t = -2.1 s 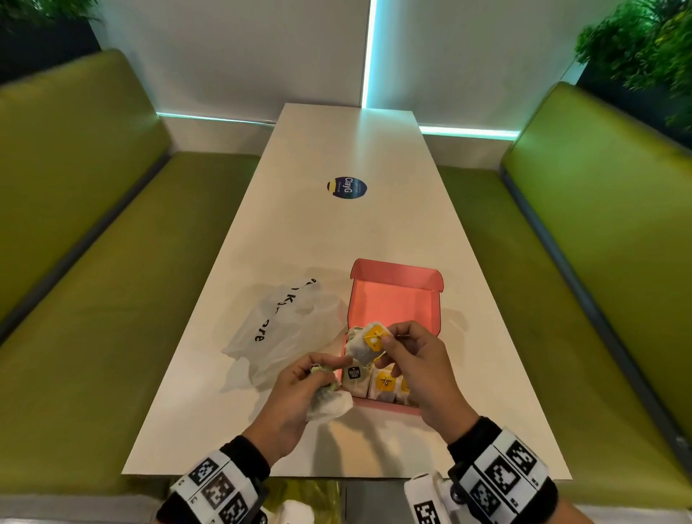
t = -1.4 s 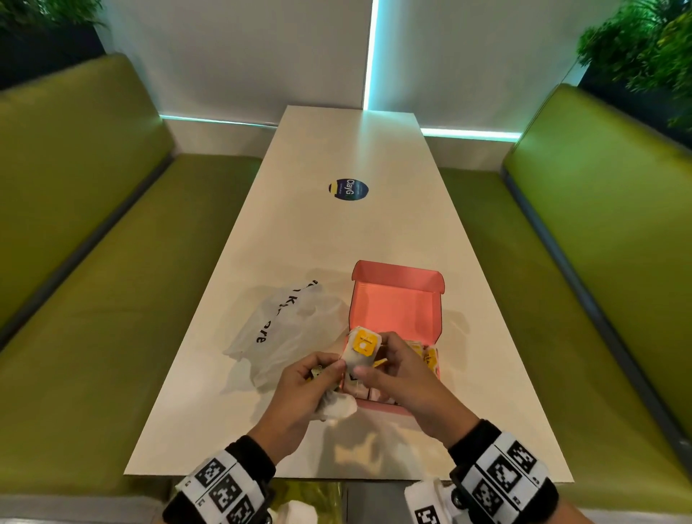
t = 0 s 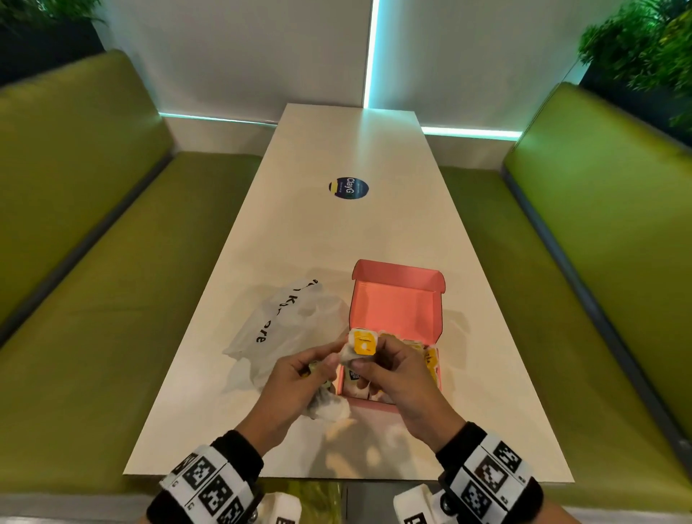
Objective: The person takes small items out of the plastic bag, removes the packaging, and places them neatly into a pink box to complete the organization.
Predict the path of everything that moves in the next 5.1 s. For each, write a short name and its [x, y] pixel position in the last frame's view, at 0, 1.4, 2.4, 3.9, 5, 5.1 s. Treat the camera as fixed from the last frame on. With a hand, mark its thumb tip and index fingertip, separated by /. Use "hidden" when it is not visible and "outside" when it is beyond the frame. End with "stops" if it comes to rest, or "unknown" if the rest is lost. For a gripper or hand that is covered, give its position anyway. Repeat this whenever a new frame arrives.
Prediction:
tea bag with yellow tag: [360, 347] [360, 350] [390, 387] [384, 386] [383, 380] [381, 381]
tea bag with green tag: [331, 407] [340, 411] hidden hidden hidden [352, 415]
left hand: [337, 358]/[349, 349] [353, 367]/[356, 346] [370, 398]/[369, 400] [384, 365]/[376, 359] [372, 370]/[373, 348] [373, 369]/[370, 348]
right hand: [352, 363]/[353, 353] [365, 344]/[368, 344] [400, 390]/[402, 390] [386, 398]/[374, 396] [386, 375]/[386, 358] [386, 379]/[387, 355]

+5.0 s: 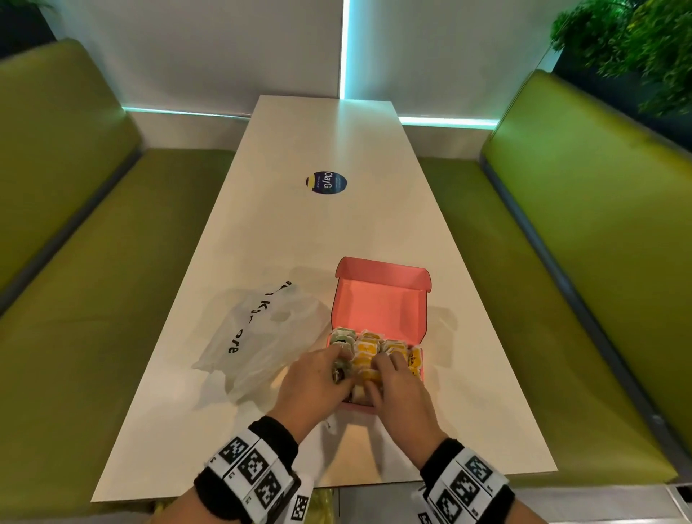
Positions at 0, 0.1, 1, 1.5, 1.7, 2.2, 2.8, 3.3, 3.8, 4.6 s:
tea bag with yellow tag: [365, 382] [363, 383] hidden hidden hidden hidden hidden [361, 403] stops
tea bag with green tag: hidden [334, 421] [354, 385] [364, 387] [367, 384] [360, 387] [346, 403] [331, 359] [320, 342] [312, 352]
left hand: [354, 373]/[354, 350] [355, 372]/[351, 350] [331, 358]/[346, 390] [313, 373]/[321, 387] [309, 378]/[308, 404] [296, 383]/[301, 402] [354, 390]/[348, 402] [325, 345]/[333, 351] [315, 331]/[314, 325] [310, 338]/[314, 339]
right hand: [368, 377]/[368, 359] [369, 381]/[369, 356] [363, 386]/[367, 384] [374, 381]/[378, 386] [384, 380]/[383, 378] [378, 373]/[371, 373] [354, 382]/[360, 382] [326, 424]/[319, 406] [326, 420]/[322, 417] [329, 382]/[328, 355]

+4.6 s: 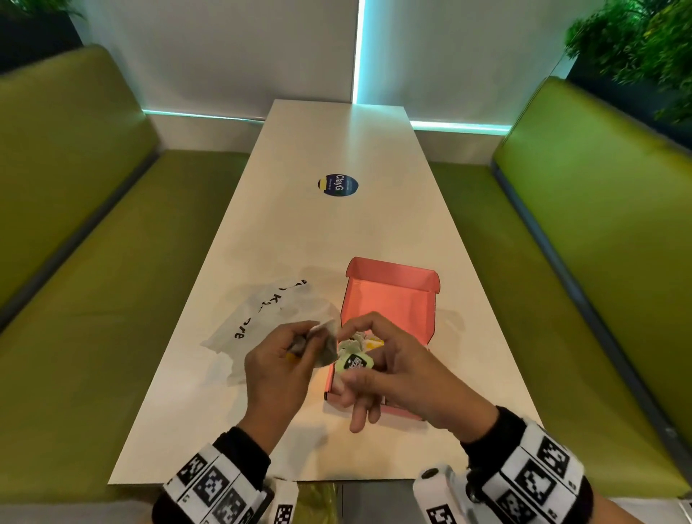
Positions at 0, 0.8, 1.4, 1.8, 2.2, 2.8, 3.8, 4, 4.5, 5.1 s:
tea bag with green tag: [323, 345] [348, 371] [350, 364] [348, 362] [355, 391] [355, 381] [359, 370] [358, 373] stops
tea bag with yellow tag: hidden hidden hidden hidden [316, 403] [314, 378] stops
left hand: [321, 333]/[325, 334] [343, 365]/[345, 357] [345, 373]/[345, 374] [345, 378]/[338, 375] [330, 355]/[355, 361] [347, 371]/[344, 379] [346, 379]/[351, 369] [350, 381]/[352, 375] [344, 385]/[343, 387] [344, 383]/[344, 391]
right hand: [340, 373]/[340, 347] [351, 323]/[341, 322] [352, 370]/[350, 344] [348, 364]/[356, 347] [358, 386]/[354, 352] [352, 368]/[350, 368] [354, 368]/[354, 357] [352, 372]/[352, 359] [353, 373]/[352, 365] [356, 377]/[355, 369]

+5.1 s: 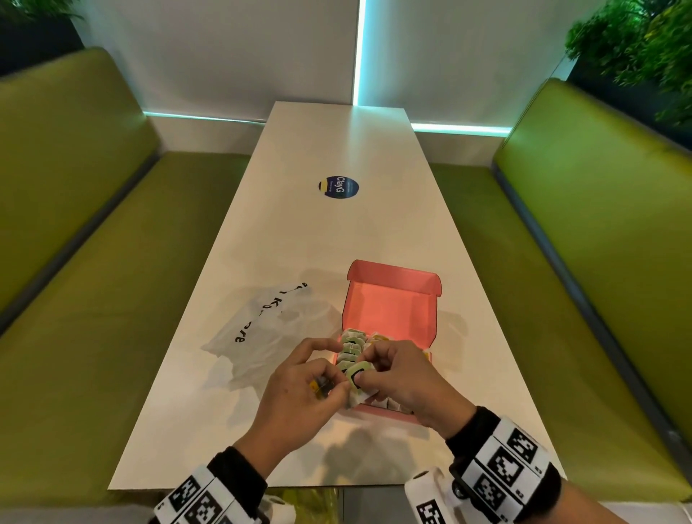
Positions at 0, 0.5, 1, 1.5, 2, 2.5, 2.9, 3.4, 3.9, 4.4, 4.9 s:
tea bag with green tag: [360, 381] [357, 386] [366, 374] [350, 381] [344, 382] [343, 377] [344, 381] [344, 389] [350, 401] [348, 403] [349, 394]
left hand: [346, 388]/[345, 396] [355, 406]/[357, 382] [339, 404]/[333, 388] [337, 397]/[336, 391] [337, 397]/[338, 392] [339, 399]/[341, 395] [339, 397]/[341, 394] [336, 368]/[337, 356] [351, 369]/[347, 361] [357, 366]/[347, 356] [339, 374]/[332, 353]
right hand: [358, 382]/[357, 374] [353, 387]/[355, 371] [371, 370]/[367, 366] [360, 376]/[345, 370] [334, 384]/[337, 372] [355, 367]/[346, 361] [343, 381]/[341, 374] [342, 390]/[341, 383] [352, 400]/[340, 391] [350, 402]/[344, 396] [348, 376]/[346, 369]

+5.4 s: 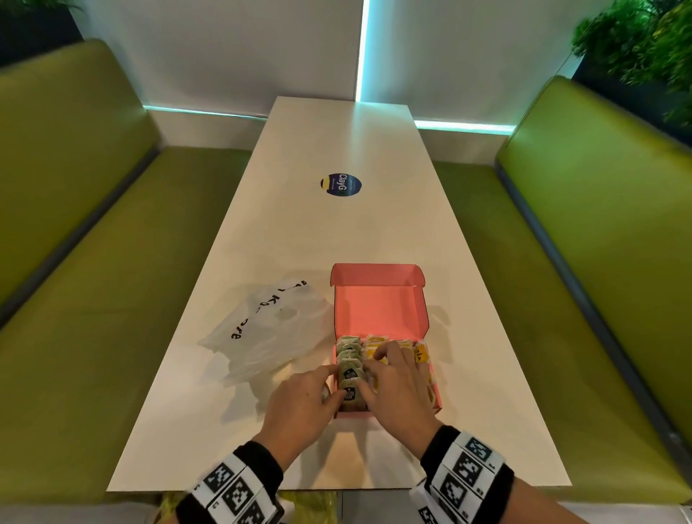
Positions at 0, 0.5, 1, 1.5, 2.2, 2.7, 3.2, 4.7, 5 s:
tea bag with yellow tag: hidden [326, 392] [331, 399] [345, 389] [399, 361] [409, 386] [408, 386] hidden hidden
tea bag with green tag: hidden hidden hidden [324, 409] [327, 385] hidden hidden [351, 398] [359, 386]
left hand: [345, 378]/[342, 348] [321, 366]/[335, 349] [314, 346]/[344, 349] [323, 351]/[358, 382] [353, 390]/[352, 385] [380, 404]/[392, 393] [374, 403]/[387, 394] [339, 341]/[371, 358] [373, 388]/[372, 376]
right hand: [356, 382]/[360, 377] [334, 409]/[336, 377] [321, 425]/[321, 375] [361, 385]/[342, 377] [403, 362]/[406, 360] [423, 383]/[420, 377] [425, 393]/[417, 392] [355, 414]/[355, 399] [374, 386]/[370, 386]

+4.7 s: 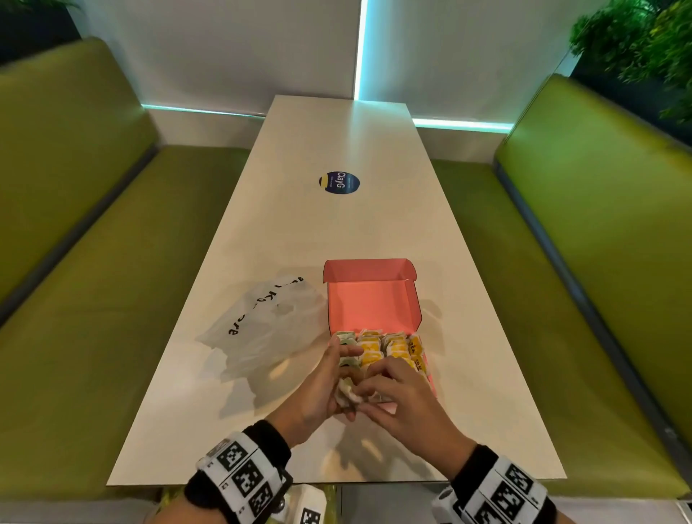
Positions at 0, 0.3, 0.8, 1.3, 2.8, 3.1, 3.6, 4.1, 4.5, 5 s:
tea bag with green tag: [348, 392] [357, 380] [363, 379] [375, 377] [350, 379] [353, 376] [349, 371] [353, 363] [355, 363] [362, 370]
left hand: [337, 336]/[368, 353] [370, 383]/[370, 371] [349, 383]/[351, 348] [347, 371]/[355, 358] [342, 351]/[343, 367] [351, 351]/[356, 365] [346, 350]/[346, 359] [340, 342]/[338, 352] [362, 377]/[354, 353] [367, 385]/[355, 346]
right hand: [353, 408]/[353, 393] [372, 381]/[367, 380] [377, 391]/[378, 364] [370, 381]/[369, 374] [359, 392]/[361, 380] [363, 386]/[369, 383] [365, 382]/[373, 385] [356, 402]/[371, 380] [361, 391]/[364, 379] [370, 369]/[374, 370]

